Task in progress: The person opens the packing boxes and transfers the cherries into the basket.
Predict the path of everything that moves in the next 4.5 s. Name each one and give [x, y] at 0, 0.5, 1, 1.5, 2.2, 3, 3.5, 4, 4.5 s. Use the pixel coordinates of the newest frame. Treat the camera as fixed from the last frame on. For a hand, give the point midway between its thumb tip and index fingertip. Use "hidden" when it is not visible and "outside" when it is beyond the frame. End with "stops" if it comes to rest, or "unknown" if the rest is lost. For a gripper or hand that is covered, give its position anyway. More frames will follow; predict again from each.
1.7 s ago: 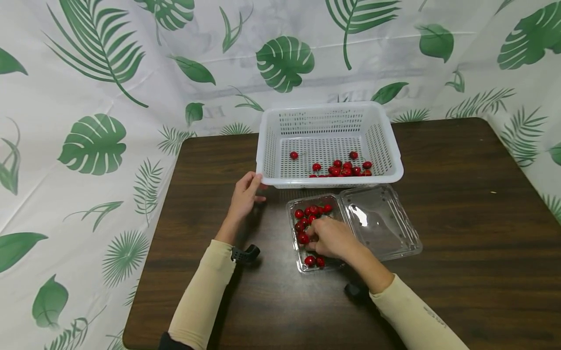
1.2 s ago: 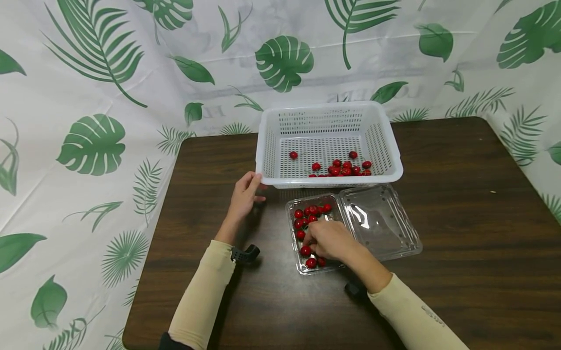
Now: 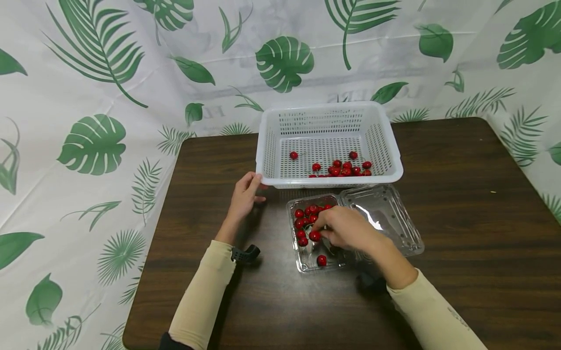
red cherries with stems: [316, 235] [331, 202] [345, 169] [352, 166] [355, 162] hidden hidden hidden hidden
right hand: [321, 234] [335, 201] [351, 168] [360, 164] [361, 163] [344, 169] [312, 230] [313, 230] [318, 231]

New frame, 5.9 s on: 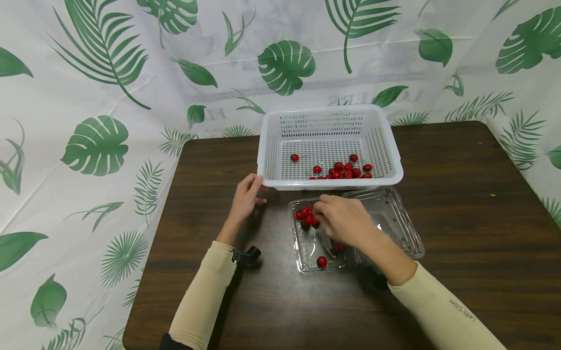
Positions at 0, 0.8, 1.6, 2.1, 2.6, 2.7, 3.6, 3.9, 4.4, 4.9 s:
red cherries with stems: [308, 216] [336, 164] [346, 163] [348, 168] hidden hidden hidden hidden hidden hidden
right hand: [320, 217] [348, 169] [354, 171] [356, 171] [349, 176] [342, 184] [339, 236] [333, 232] [327, 232] [328, 233]

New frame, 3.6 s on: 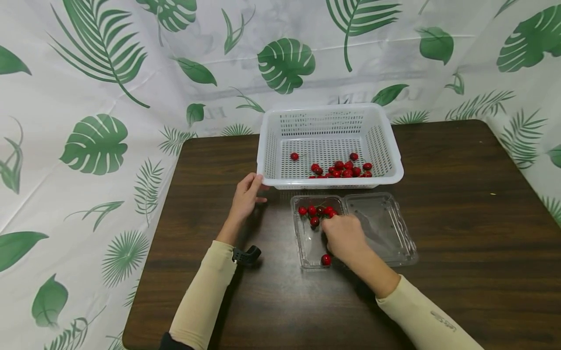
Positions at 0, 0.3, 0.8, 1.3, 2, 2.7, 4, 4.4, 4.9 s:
red cherries with stems: hidden hidden hidden hidden hidden hidden [335, 184] [354, 156] [368, 145]
left hand: [266, 178] [267, 178] [266, 178] [266, 177] [266, 177] [287, 211] [294, 222] stops
right hand: [339, 235] [333, 231] [327, 231] [328, 232] [327, 229] [327, 228] [333, 201] [351, 172] [365, 156]

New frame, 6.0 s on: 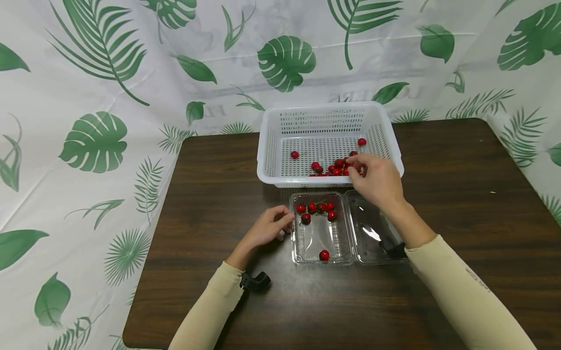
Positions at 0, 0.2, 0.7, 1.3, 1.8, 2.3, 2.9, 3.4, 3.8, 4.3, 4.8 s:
red cherries with stems: [316, 207] [316, 207] [311, 206] [307, 217] [309, 226] [308, 226] [311, 229] [312, 230] [311, 224] [310, 210] [329, 169]
right hand: [353, 166] [334, 187] [324, 210] [320, 221] [326, 229] [326, 228] [330, 231] [329, 230] [330, 229] [325, 214] [345, 173]

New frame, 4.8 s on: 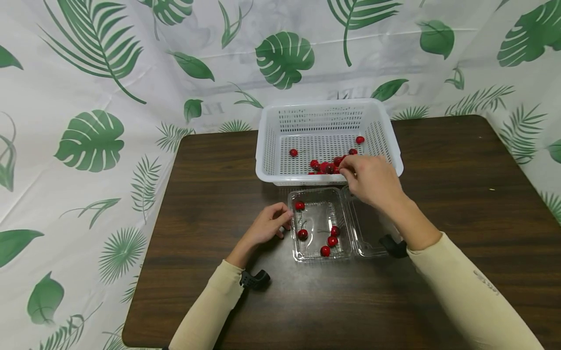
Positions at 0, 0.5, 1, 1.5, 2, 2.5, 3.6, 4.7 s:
red cherries with stems: [328, 167] [343, 163] [338, 168] hidden hidden hidden hidden hidden
right hand: [344, 171] [359, 159] [356, 161] [334, 211] [335, 246] [337, 239] stops

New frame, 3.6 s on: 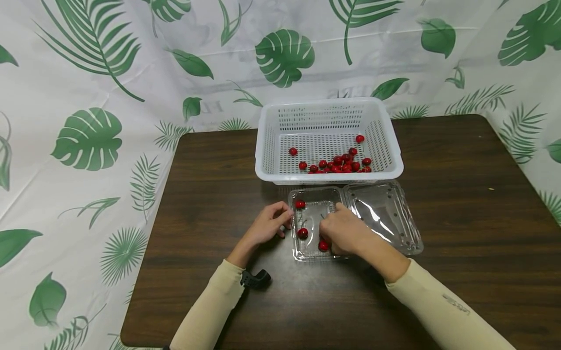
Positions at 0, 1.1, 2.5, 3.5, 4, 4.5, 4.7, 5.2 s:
clear plastic clamshell box: [354, 221] [354, 221] [354, 221] [354, 221] [347, 231] [347, 231] [347, 230] [354, 230]
red cherries with stems: [324, 245] [321, 246] [341, 161] hidden hidden hidden hidden hidden
dark red cherry with stem: [302, 233] [302, 233] [302, 233] [302, 233] [302, 233] [303, 231] [302, 230] [302, 221]
right hand: [339, 240] [337, 242] [355, 163] [312, 212] [311, 221] [314, 218] [314, 218] [316, 214]

